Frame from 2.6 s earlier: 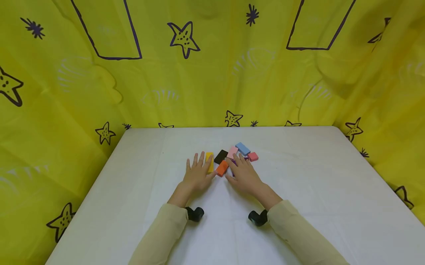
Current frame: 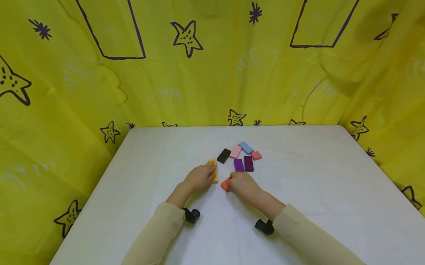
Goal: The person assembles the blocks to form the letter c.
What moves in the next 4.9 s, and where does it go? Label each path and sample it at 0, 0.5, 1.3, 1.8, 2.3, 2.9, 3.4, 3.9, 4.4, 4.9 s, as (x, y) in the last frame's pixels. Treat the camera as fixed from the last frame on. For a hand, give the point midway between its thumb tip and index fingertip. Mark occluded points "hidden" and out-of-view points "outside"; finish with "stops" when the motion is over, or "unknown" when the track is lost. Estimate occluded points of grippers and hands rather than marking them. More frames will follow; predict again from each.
long yellow block: (214, 171) (217, 175) (221, 181) (223, 182) (227, 185) (229, 188) (230, 190) stops
orange rectangular block: (228, 183) (231, 189) (237, 194) (241, 197) (243, 198) (245, 202) (247, 206) (248, 209) (248, 211) (246, 215)
left hand: (219, 170) (221, 175) (225, 180) (228, 182) (232, 185) (234, 189) (236, 192) stops
right hand: (234, 187) (237, 193) (241, 197) (245, 199) (247, 202) (248, 204) (251, 209) (251, 211) (251, 214) (249, 219)

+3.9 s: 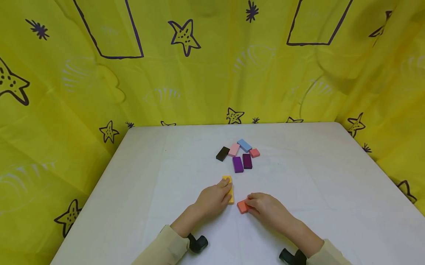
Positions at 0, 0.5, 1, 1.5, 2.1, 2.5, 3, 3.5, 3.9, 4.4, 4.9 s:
orange rectangular block: (246, 205) (246, 208) (245, 211) (243, 213) (241, 215) stops
right hand: (250, 208) (250, 210) (248, 215) (246, 218) (245, 220) (241, 219) (240, 218) (240, 218) (238, 215) (238, 192) (240, 179)

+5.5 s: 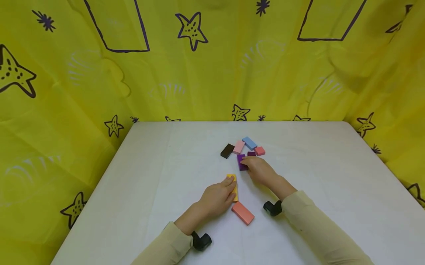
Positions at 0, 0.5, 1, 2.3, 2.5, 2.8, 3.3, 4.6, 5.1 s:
right hand: (247, 166) (245, 168) (245, 170) (240, 171) stops

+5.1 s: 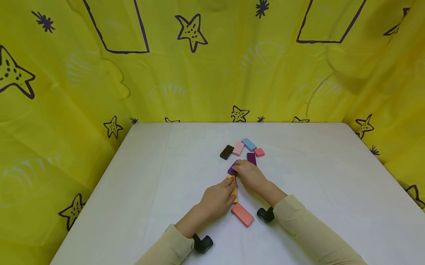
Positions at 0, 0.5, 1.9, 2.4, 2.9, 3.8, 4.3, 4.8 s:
dark purple block: (252, 160) (252, 160) (251, 159) (253, 164) (256, 169) (259, 180) (262, 186) (263, 193)
left hand: (239, 190) (241, 192) (252, 222) stops
right hand: (237, 173) (244, 166) (252, 164) (254, 168) (257, 175) (262, 186) (264, 191) (266, 198)

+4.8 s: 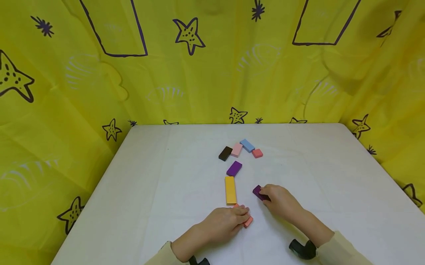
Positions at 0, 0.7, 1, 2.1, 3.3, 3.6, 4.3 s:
dark purple block: (262, 194) (264, 204) (264, 207) (264, 215) (264, 221) (264, 223) (263, 226)
right hand: (265, 199) (267, 209) (267, 214) (268, 221) (266, 227) (266, 229) (266, 232)

